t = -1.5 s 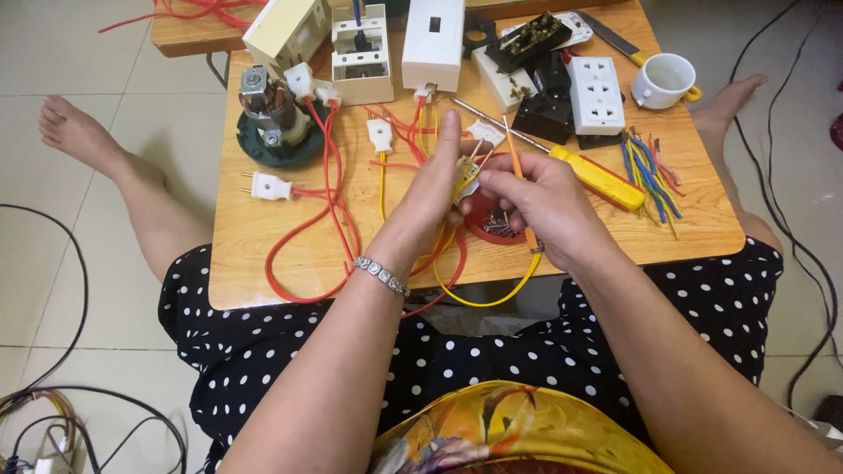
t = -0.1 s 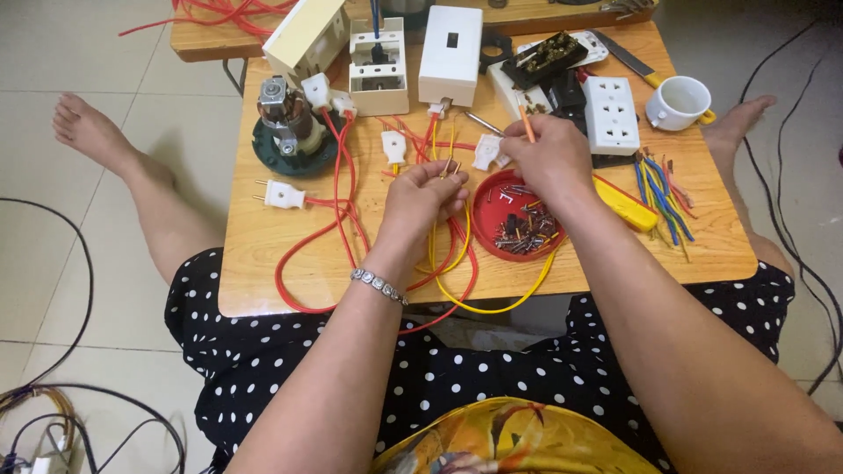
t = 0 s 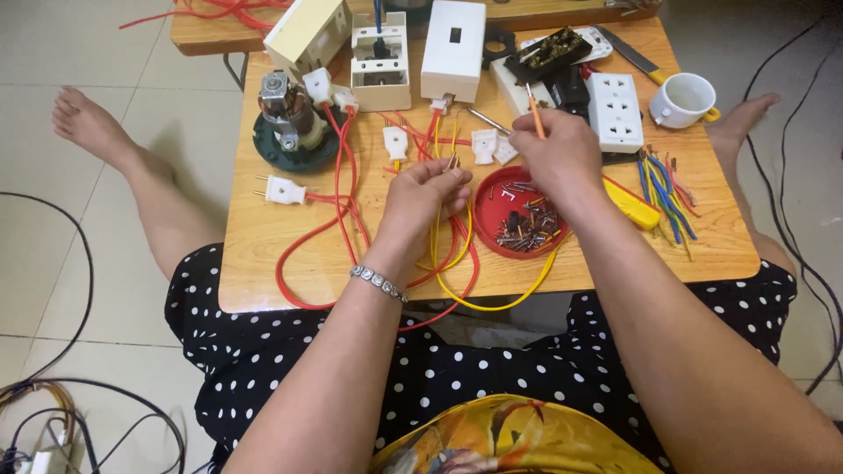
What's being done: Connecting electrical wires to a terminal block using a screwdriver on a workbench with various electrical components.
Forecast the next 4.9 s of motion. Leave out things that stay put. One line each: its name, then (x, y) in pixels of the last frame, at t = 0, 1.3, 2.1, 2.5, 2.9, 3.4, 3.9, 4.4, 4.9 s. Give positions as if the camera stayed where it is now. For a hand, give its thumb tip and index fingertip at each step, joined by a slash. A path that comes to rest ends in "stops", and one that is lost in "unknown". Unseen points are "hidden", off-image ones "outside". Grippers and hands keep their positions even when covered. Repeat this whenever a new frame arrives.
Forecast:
small orange screwdriver: (540, 129) (516, 200) (517, 201) (528, 200) (528, 204) (532, 203) (532, 203) (528, 204) (525, 205)
left hand: (457, 171)/(449, 163) (468, 149)/(468, 159) (477, 157)/(477, 163) (480, 160)/(481, 167) (484, 164)/(483, 173) (485, 166)/(483, 173) (485, 163)/(483, 168) (478, 166)/(479, 170) (477, 166)/(478, 166)
right hand: (520, 141)/(518, 133) (522, 205)/(513, 185) (522, 203)/(509, 188) (525, 211)/(513, 185) (530, 223)/(510, 189) (531, 228)/(521, 192) (530, 226)/(523, 190) (518, 216)/(528, 205) (531, 215)/(531, 215)

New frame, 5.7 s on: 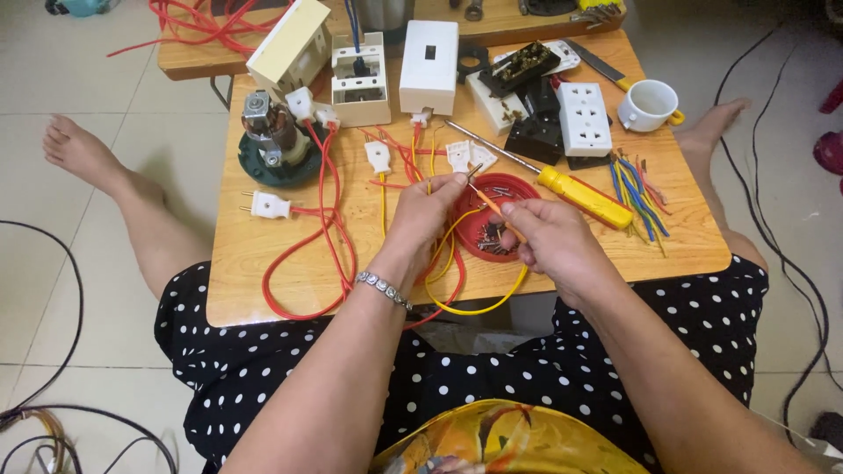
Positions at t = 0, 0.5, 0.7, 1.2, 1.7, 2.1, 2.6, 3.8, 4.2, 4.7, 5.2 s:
small orange screwdriver: (502, 215) (533, 205) (532, 203) (533, 208) (534, 211) (531, 211) (504, 205) (488, 204) stops
left hand: (458, 178)/(460, 179) (467, 181)/(463, 180) (476, 194)/(472, 189) (476, 196)/(473, 192) (479, 213)/(475, 199) (472, 196)/(469, 191) (438, 173)/(453, 174) (439, 174)/(447, 174) (440, 172)/(448, 171) (440, 174)/(447, 175) (450, 174)/(457, 174)
right hand: (508, 209)/(498, 219) (539, 199)/(523, 209) (540, 200)/(521, 206) (539, 200)/(520, 205) (537, 201)/(521, 207) (536, 204)/(520, 209) (509, 224)/(508, 211) (485, 217)/(480, 200) (484, 207)/(476, 217) (491, 218)/(476, 195) (492, 224)/(484, 209)

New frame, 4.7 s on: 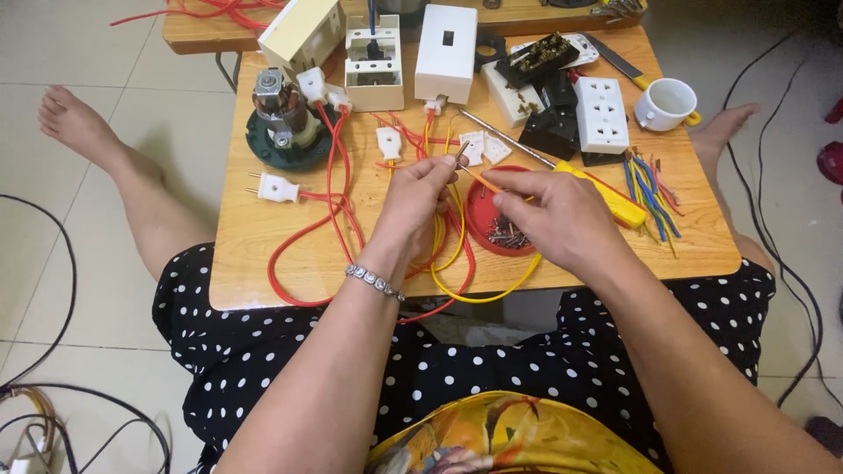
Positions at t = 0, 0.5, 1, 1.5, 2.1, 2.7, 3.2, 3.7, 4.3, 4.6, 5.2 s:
small orange screwdriver: (501, 192) (503, 195) (507, 197) (508, 197) (512, 201) (512, 218) (552, 218) (541, 218) (538, 220) (534, 220) (531, 216)
left hand: (453, 159)/(460, 161) (464, 159)/(471, 159) (465, 158)/(469, 161) (471, 161)/(473, 160) (475, 163)/(480, 159) (477, 166)/(482, 164) (481, 186)/(478, 180) (466, 177)/(473, 164) (437, 128)/(442, 97) (436, 138)/(436, 109) (398, 158)/(391, 156)
right hand: (505, 206)/(491, 182) (505, 212)/(497, 197) (508, 218)/(499, 191) (515, 200)/(506, 201) (507, 213)/(515, 206) (514, 204)/(497, 222) (545, 191)/(533, 209) (539, 199)/(525, 215) (531, 200)/(519, 215) stops

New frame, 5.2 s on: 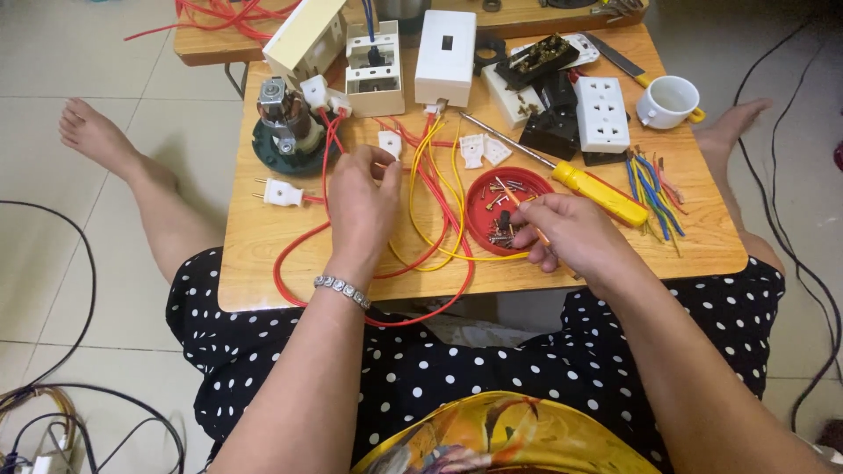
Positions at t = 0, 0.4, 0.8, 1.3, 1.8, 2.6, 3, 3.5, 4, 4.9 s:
small orange screwdriver: (532, 224) (535, 225) (534, 228) (532, 225) (539, 230) (536, 228) (535, 231) (552, 215) (540, 175) (540, 203)
white plug with red cord: (282, 194) (282, 194) (282, 194) (300, 185) (338, 171) (401, 148) (427, 150) (484, 173) (481, 177) (461, 172)
left hand: (399, 169)/(392, 166) (370, 174)/(366, 162) (352, 196)/(354, 192) (355, 186)/(368, 153) (382, 176)/(372, 148) (401, 159)/(376, 143) (413, 169)/(410, 145) (466, 198)/(488, 168) (489, 196)/(481, 167) (461, 189)/(454, 171)
right hand: (526, 206)/(518, 221) (529, 207)/(521, 221) (528, 207)/(518, 221) (527, 207)/(517, 221) (531, 208)/(523, 222) (529, 207)/(520, 221) (527, 210)/(519, 224) (536, 166)/(518, 191) (506, 167)/(506, 158) (543, 216)/(538, 201)

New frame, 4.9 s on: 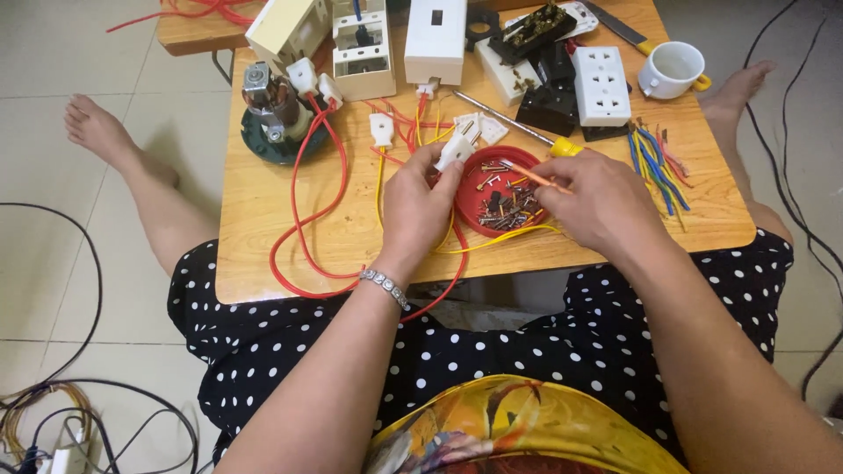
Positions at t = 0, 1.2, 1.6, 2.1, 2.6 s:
small orange screwdriver: (540, 180) (559, 194) (552, 175) (548, 180) (555, 185)
right hand: (543, 194)/(538, 179) (565, 205)/(569, 195) (558, 187)/(561, 174) (558, 188)/(553, 184) (562, 193)/(566, 189)

